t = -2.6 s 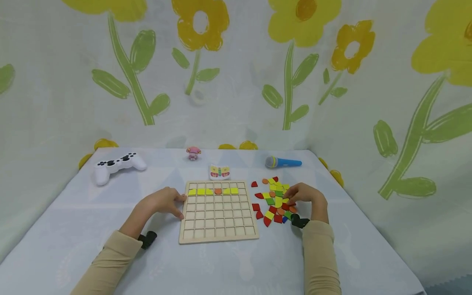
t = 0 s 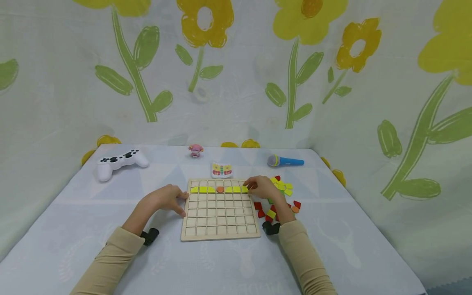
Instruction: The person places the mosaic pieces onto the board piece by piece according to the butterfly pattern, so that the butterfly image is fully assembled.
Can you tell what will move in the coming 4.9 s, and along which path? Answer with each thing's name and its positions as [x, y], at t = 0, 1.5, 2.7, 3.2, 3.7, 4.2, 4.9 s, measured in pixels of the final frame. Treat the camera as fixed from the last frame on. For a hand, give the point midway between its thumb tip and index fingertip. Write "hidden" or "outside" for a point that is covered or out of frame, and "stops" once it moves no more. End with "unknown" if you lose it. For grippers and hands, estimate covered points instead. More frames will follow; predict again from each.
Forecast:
yellow square tile: hidden hidden [260, 183] [221, 189] [196, 197] stops
right hand: [244, 190] [262, 193] [257, 182] [221, 188] [194, 193] [192, 194] [196, 195]

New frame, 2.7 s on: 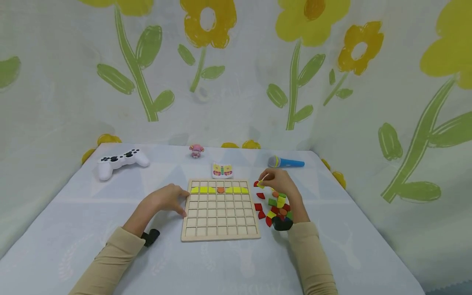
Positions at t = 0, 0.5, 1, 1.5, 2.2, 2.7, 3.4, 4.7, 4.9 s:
yellow square tile: [260, 184] [221, 190] [197, 197] stops
right hand: [258, 183] [221, 188] [194, 193] [193, 194] [197, 195] [223, 191] [267, 189] [272, 195] [271, 192]

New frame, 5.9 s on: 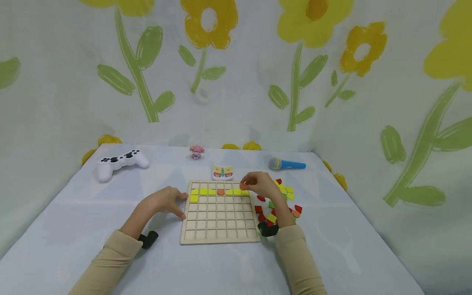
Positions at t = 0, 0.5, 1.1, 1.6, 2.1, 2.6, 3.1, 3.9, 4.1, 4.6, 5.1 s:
orange round tile: [243, 186] [228, 187] [228, 191] [225, 192] [221, 194] [216, 200] [218, 200] [204, 199] stops
right hand: [241, 187] [225, 189] [224, 195] [221, 196] [218, 198] [212, 203] [214, 204] [201, 201] [201, 201] [203, 202] [248, 197]

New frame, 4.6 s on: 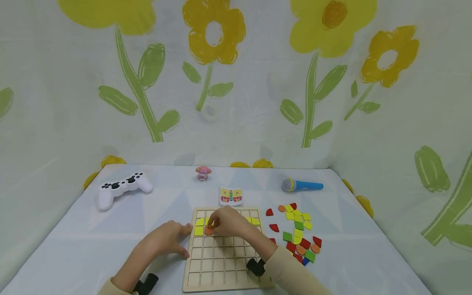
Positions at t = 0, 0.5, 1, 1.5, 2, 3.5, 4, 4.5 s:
yellow square tile: [290, 216] [290, 215] [291, 215] [292, 216] [268, 216] [219, 229] stops
right hand: [209, 232] [260, 226] [286, 217] [290, 216] [265, 215] [217, 230] [240, 227] [282, 232]

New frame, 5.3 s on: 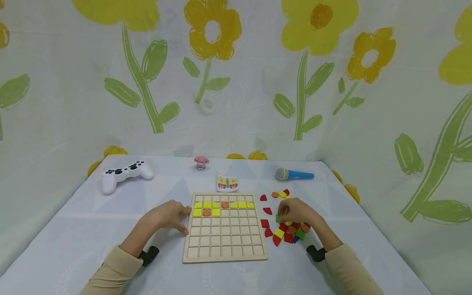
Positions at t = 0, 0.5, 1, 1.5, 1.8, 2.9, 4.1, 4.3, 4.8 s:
green square tile: [280, 218] [274, 209] [242, 208] [227, 211] stops
right hand: [278, 220] [272, 210] [241, 208] [226, 210] [224, 211] [274, 213] [286, 217] [286, 217] [283, 211]

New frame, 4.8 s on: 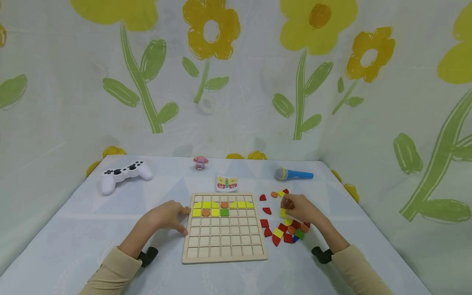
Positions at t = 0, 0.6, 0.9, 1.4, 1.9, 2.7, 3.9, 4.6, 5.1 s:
yellow square tile: [284, 213] [253, 210] [241, 211] [234, 212] stops
orange round tile: [274, 194] [274, 194] [274, 194] [274, 194] [274, 194] hidden [275, 194] [275, 199] [258, 206]
right hand: [283, 211] [252, 209] [240, 210] [234, 210] [234, 211] [265, 196] [273, 199] [271, 200] [257, 205]

